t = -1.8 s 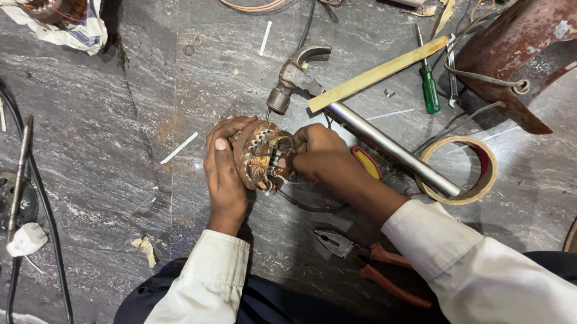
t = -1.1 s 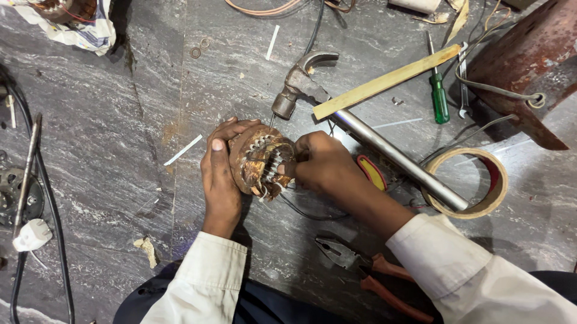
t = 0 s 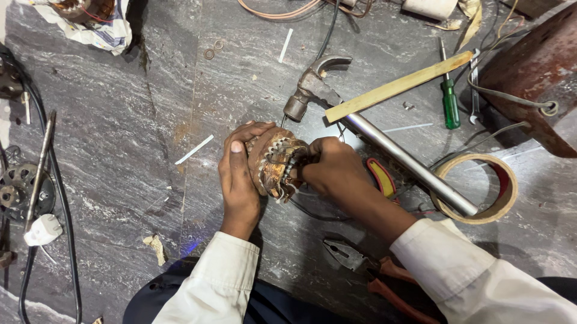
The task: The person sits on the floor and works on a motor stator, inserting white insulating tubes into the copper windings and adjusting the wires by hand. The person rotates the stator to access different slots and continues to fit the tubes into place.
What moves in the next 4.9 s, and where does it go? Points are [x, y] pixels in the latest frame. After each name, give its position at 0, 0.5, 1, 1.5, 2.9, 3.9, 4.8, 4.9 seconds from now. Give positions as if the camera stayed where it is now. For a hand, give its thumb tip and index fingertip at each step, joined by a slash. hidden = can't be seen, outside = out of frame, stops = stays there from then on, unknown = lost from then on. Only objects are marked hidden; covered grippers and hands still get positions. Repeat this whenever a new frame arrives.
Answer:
motor stator with copper windings and lead wires: [278, 163] [280, 162] [282, 164] [282, 165] [286, 164] [302, 150] [313, 180] [307, 185]
left hand: [234, 142]/[264, 133] [239, 140]/[269, 134] [240, 144]/[269, 136] [238, 143]/[268, 135] [240, 143]/[270, 134] [262, 124]/[261, 98] [315, 299]/[231, 199] [305, 302]/[198, 177]
right hand: [302, 174]/[315, 161] [296, 172]/[302, 169] [303, 175]/[311, 161] [300, 172]/[309, 166] [300, 171]/[318, 164] [314, 176]/[335, 145] [394, 186]/[366, 105] [390, 184]/[360, 107]

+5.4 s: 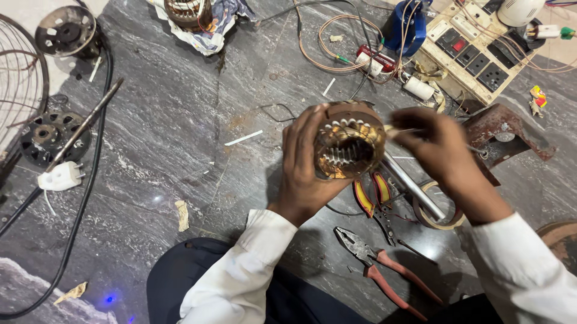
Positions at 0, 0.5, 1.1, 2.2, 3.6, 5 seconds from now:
motor stator with copper windings and lead wires: [348, 141] [348, 142] [349, 147] [354, 146] [347, 145] [352, 153]
left hand: [362, 171]/[319, 111] [357, 167]/[320, 122] [357, 168]/[323, 129] [355, 169]/[330, 126] [359, 175]/[318, 115] [358, 172]/[331, 123]
right hand: [393, 137]/[390, 116] [349, 187]/[347, 158] [353, 190]/[354, 174] [343, 187]/[346, 165] [363, 176]/[365, 167] [351, 181]/[352, 166]

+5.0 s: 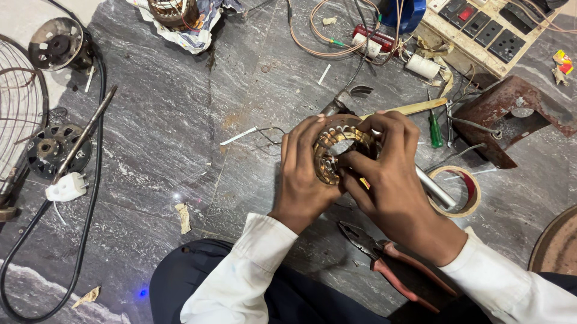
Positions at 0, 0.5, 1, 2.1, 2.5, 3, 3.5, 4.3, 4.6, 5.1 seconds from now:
motor stator with copper windings and lead wires: [345, 149] [340, 147] [324, 137] [352, 151] [350, 149] [352, 149] [353, 153] [329, 158] [328, 158] [334, 167]
left hand: [353, 169]/[321, 119] [353, 165]/[314, 116] [354, 170]/[296, 114] [335, 149]/[343, 149] [327, 143]/[333, 140] [330, 144]/[335, 146] [332, 146]/[337, 149] [318, 149]/[317, 145] [318, 149]/[316, 146] [323, 155]/[320, 155]
right hand: [346, 179]/[346, 163] [351, 170]/[353, 156] [387, 136]/[402, 114] [382, 133]/[364, 125] [387, 127]/[369, 130] [391, 127]/[377, 130] [388, 129]/[373, 135] [369, 131]/[386, 113] [340, 184]/[354, 146] [347, 179]/[355, 148]

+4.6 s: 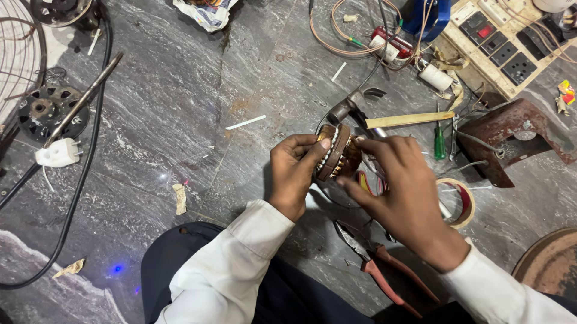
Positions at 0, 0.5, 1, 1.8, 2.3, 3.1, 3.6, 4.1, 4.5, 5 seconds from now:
motor stator with copper windings and lead wires: [335, 154] [337, 163] [340, 164] [344, 168] [362, 154] [347, 154] [349, 157] stops
left hand: [325, 143]/[322, 140] [328, 150]/[323, 149] [322, 146]/[327, 152] [339, 151]/[340, 156] [354, 191]/[332, 103] [375, 186]/[328, 117] [374, 180]/[334, 121] [372, 179]/[334, 124] [372, 174]/[336, 127] [376, 176]/[337, 133]
right hand: [346, 182]/[365, 145] [349, 177]/[360, 146] [357, 179]/[368, 147] [336, 197]/[349, 141] [356, 195]/[379, 119] [380, 184]/[376, 118] [386, 150]/[381, 142] [383, 147]/[383, 142] [386, 155]/[384, 157] [380, 150]/[379, 156]

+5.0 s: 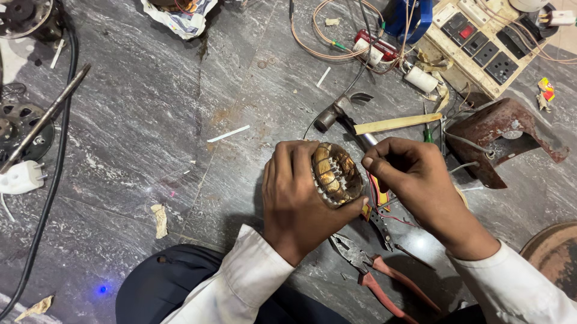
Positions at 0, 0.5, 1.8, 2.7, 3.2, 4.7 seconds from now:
motor stator with copper windings and lead wires: [336, 174] [338, 177] [337, 183] [336, 182] [335, 180] [323, 181]
left hand: [364, 191]/[322, 148] [366, 198]/[326, 150] [361, 211]/[325, 152] [361, 209]/[328, 153] [357, 209]/[321, 151] [290, 194]/[314, 137]
right hand: [367, 161]/[366, 168] [359, 162]/[358, 161] [371, 160]/[372, 151] [356, 170]/[355, 166] [377, 145]/[377, 141] [338, 225]/[329, 149]

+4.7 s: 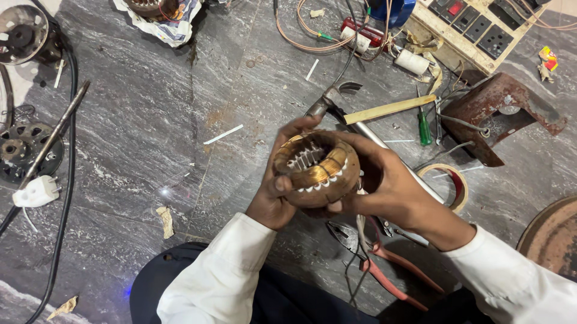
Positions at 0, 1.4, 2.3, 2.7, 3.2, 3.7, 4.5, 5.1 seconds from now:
motor stator with copper windings and lead wires: [317, 168] [333, 155] [325, 164] [324, 166] [321, 167] [311, 168] [343, 169] [340, 177]
left hand: [283, 183]/[308, 125] [332, 178]/[320, 170] [299, 148]/[310, 136] [306, 153]/[307, 142] [303, 154]/[314, 158] [305, 154]/[300, 155] [365, 220]/[305, 120] [372, 201]/[321, 145]
right hand: [334, 210]/[324, 135] [343, 193]/[351, 120] [336, 189]/[339, 130] [335, 192]/[332, 137] [333, 193]/[328, 138] [324, 193]/[315, 138] [383, 189]/[345, 131] [409, 131]/[407, 123]

